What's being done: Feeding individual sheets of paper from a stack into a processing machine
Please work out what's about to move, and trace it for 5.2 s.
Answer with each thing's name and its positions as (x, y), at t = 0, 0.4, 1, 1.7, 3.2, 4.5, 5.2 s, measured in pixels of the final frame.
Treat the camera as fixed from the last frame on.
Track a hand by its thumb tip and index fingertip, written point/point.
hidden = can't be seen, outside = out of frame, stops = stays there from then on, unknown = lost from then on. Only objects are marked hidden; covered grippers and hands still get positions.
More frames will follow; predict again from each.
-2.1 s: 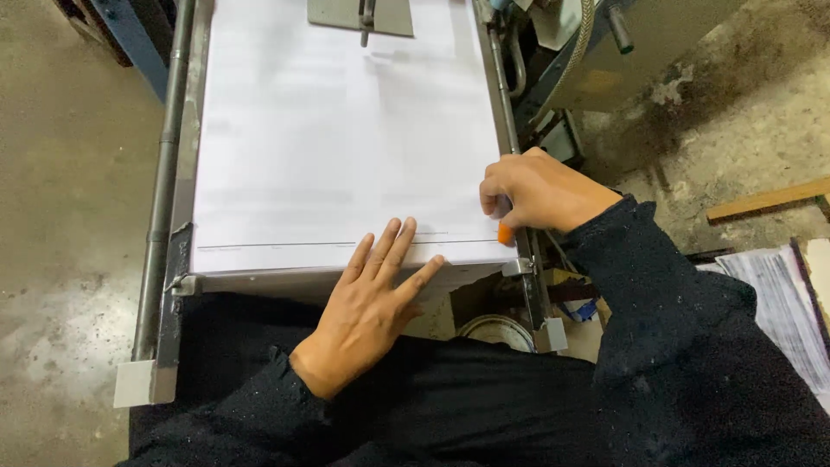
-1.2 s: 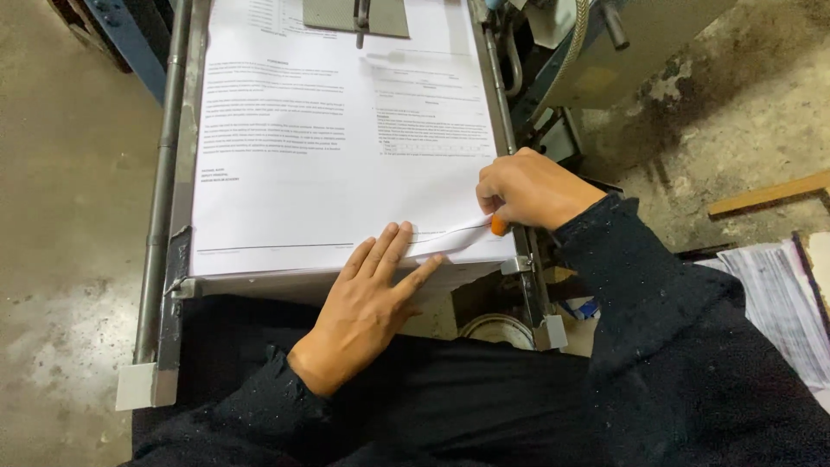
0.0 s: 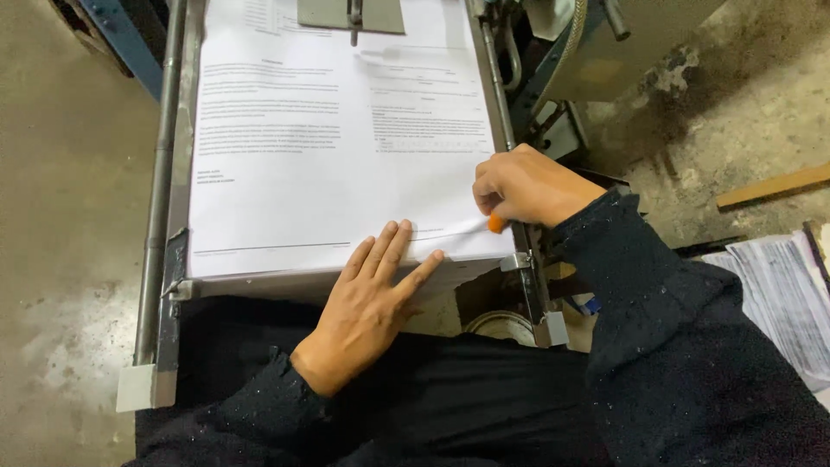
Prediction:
printed white paper sheet: (342, 132) (343, 128) (342, 77) hidden hidden hidden hidden
printed white paper sheet: hidden hidden (346, 222) (338, 71) hidden hidden hidden
printed white paper sheet: hidden hidden hidden (330, 217) (348, 124) (348, 125) (361, 131)
right hand: (494, 231)/(498, 217) (504, 208)/(497, 213) (496, 225)/(496, 213) (443, 168)/(431, 172) (503, 232)/(494, 214) (500, 221)/(499, 214) (490, 221)/(493, 213)

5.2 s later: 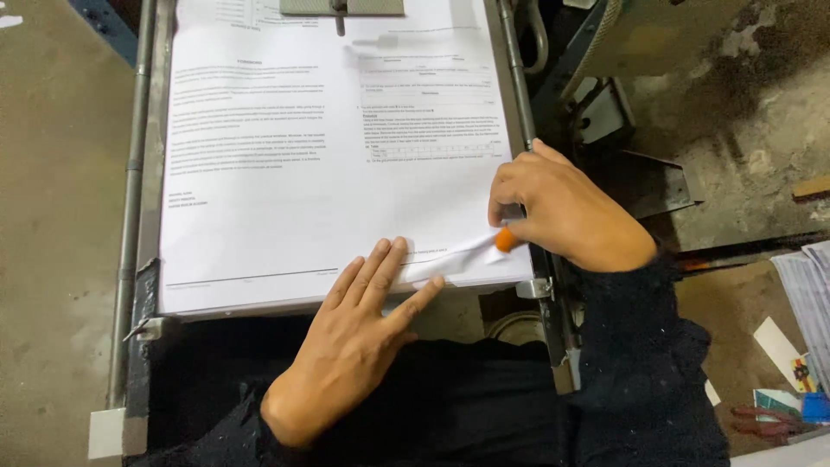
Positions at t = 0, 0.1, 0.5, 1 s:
printed white paper sheet: (337, 145) (340, 146) (325, 132) hidden
left hand: (411, 328)/(440, 278) (407, 326)/(441, 280) (397, 335)/(437, 293) (402, 341)/(432, 298)
right hand: (499, 243)/(502, 234) (504, 235)/(506, 238) (512, 272)/(487, 235) (502, 257)/(506, 226)

